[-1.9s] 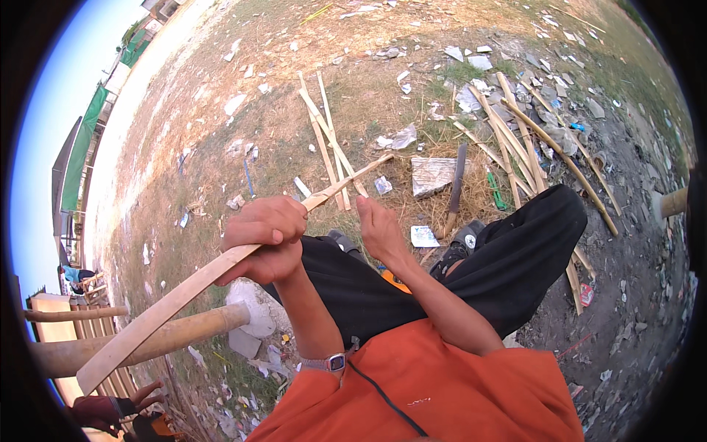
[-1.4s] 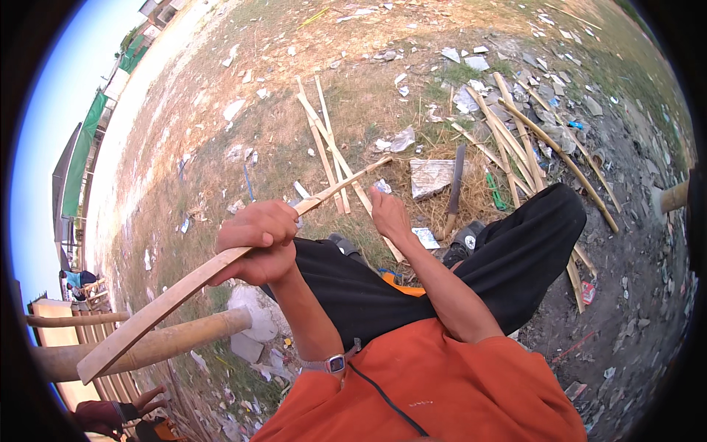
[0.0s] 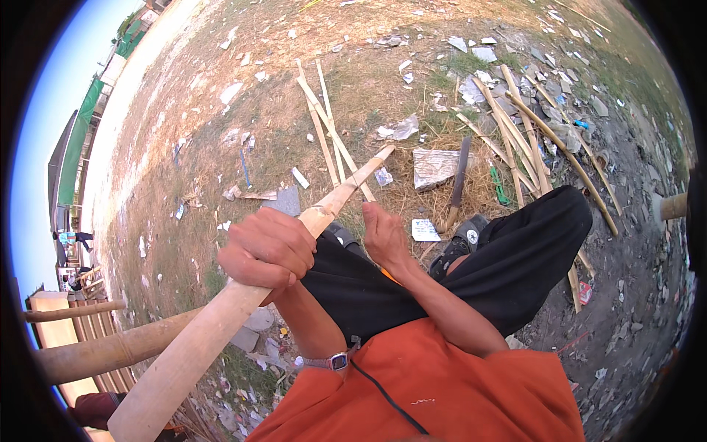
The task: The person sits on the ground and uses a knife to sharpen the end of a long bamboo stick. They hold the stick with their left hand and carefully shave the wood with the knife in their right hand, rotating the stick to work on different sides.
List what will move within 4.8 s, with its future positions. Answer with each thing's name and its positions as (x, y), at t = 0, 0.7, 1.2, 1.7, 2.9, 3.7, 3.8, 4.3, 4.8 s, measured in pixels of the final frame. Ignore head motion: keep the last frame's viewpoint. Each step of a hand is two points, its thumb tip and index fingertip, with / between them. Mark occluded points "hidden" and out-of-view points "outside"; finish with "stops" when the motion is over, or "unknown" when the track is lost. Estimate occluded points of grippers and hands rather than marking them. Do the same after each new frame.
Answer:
long split bamboo strip: (243, 296) (231, 277) (205, 273) (214, 279) (188, 244) (187, 261) (191, 262) (193, 262) (207, 271)
small blue utility knife: hidden (369, 181) (354, 220) (369, 195) (356, 180) (400, 180) (376, 175) (348, 203) (380, 190)
left hand: (290, 287)/(285, 276) (213, 304)/(275, 256) (165, 317)/(233, 248) (184, 324)/(248, 256) (148, 280)/(207, 222) (169, 289)/(232, 226) (170, 291)/(232, 229) (167, 293)/(223, 235) (182, 304)/(250, 245)
right hand: (371, 201)/(372, 214) (375, 184)/(377, 198) (359, 225)/(363, 243) (372, 201)/(374, 221) (358, 184)/(366, 196) (401, 185)/(406, 189) (378, 188)/(383, 191) (347, 209)/(355, 206) (376, 196)/(381, 196)

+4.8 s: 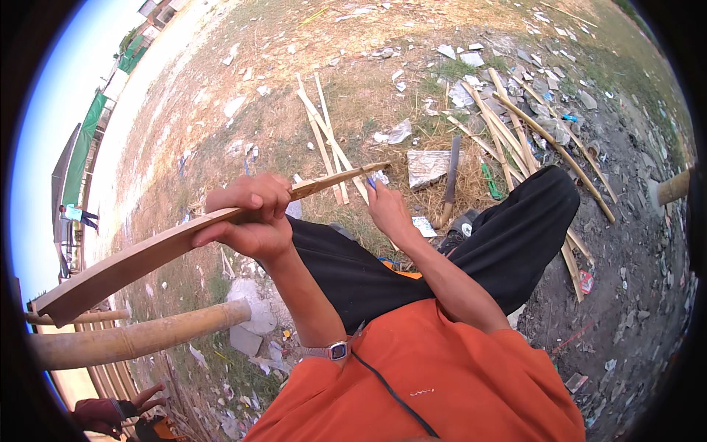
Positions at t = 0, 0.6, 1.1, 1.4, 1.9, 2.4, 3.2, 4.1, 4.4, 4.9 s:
long split bamboo strip: (217, 219) (202, 216) (202, 205) (210, 205) (216, 212) (211, 208) (206, 207) (205, 190) stops
small blue utility knife: (371, 182) (359, 184) (363, 180) (386, 180) (350, 196) (349, 191) (352, 189) (356, 180) (364, 176) (353, 176)
left hand: (191, 248)/(253, 199) (180, 232)/(233, 187) (189, 229)/(250, 189) (199, 227)/(265, 183) (199, 235)/(255, 185) (195, 233)/(252, 187) (186, 229)/(243, 187) (184, 219)/(239, 182) (184, 215)/(242, 177) (178, 207)/(236, 171)
right hand: (367, 187)/(373, 188) (357, 190)/(364, 188) (370, 188)/(378, 189) (384, 187)/(391, 190) (351, 208)/(355, 203) (352, 205)/(360, 205) (352, 200)/(360, 201) (349, 195)/(359, 194) (365, 191)/(373, 192) (353, 182)/(362, 182)

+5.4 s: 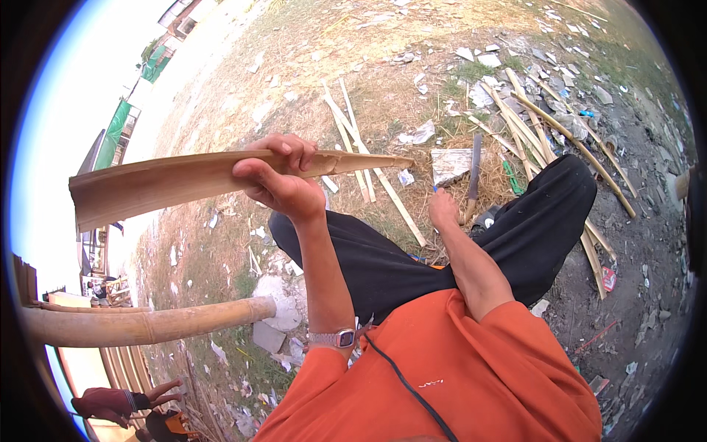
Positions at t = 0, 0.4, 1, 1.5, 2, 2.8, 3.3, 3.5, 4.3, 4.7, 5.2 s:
long split bamboo strip: (241, 158) (250, 158) (240, 151) (242, 149) (242, 155) (240, 140) (240, 156) (244, 155) (258, 162) (258, 162) (268, 167)
small blue utility knife: (435, 189) (378, 169) (382, 166) (413, 162) (387, 167) (385, 165) (383, 164) (380, 169) (385, 164) (418, 170) (389, 172)
left hand: (228, 175)/(282, 155) (226, 174)/(280, 147) (209, 163)/(259, 147) (225, 162)/(273, 146) (220, 166)/(263, 152) (211, 159)/(254, 148) (208, 167)/(253, 149) (206, 166)/(252, 146) (213, 176)/(263, 150) (221, 177)/(268, 153) (210, 183)/(257, 153)
right hand: (413, 181)/(419, 184) (386, 170)/(390, 183) (382, 170)/(391, 183) (417, 165)/(418, 181) (394, 167)/(401, 182) (404, 183)/(413, 194) (386, 164)/(391, 186) (384, 170)/(390, 188) (385, 161)/(391, 182) (421, 170)/(426, 189) (388, 172)/(395, 191)

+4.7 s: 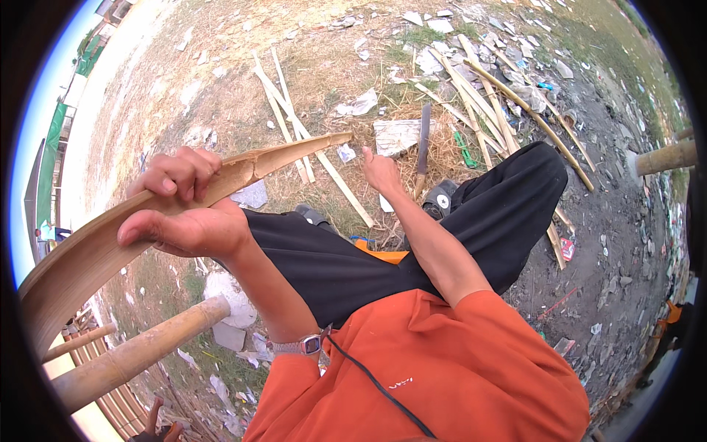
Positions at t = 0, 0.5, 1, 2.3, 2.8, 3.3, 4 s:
long split bamboo strip: (160, 204) (176, 206) (152, 207) (145, 203) (138, 233) (149, 203) (157, 253)
small blue utility knife: (363, 148) (331, 153) (376, 158) (326, 140) (374, 157) (338, 155) (299, 179)
left hand: (119, 248)/(173, 184) (108, 262)/(159, 186) (110, 237)/(165, 185) (111, 244)/(162, 193) (117, 277)/(164, 223) (104, 241)/(154, 182) (136, 299)/(189, 239)
right hand: (367, 149)/(373, 168) (330, 154)/(338, 173) (379, 157)/(390, 171) (331, 139)/(341, 163) (380, 160)/(385, 175) (346, 154)/(357, 166) (310, 185)/(320, 202)

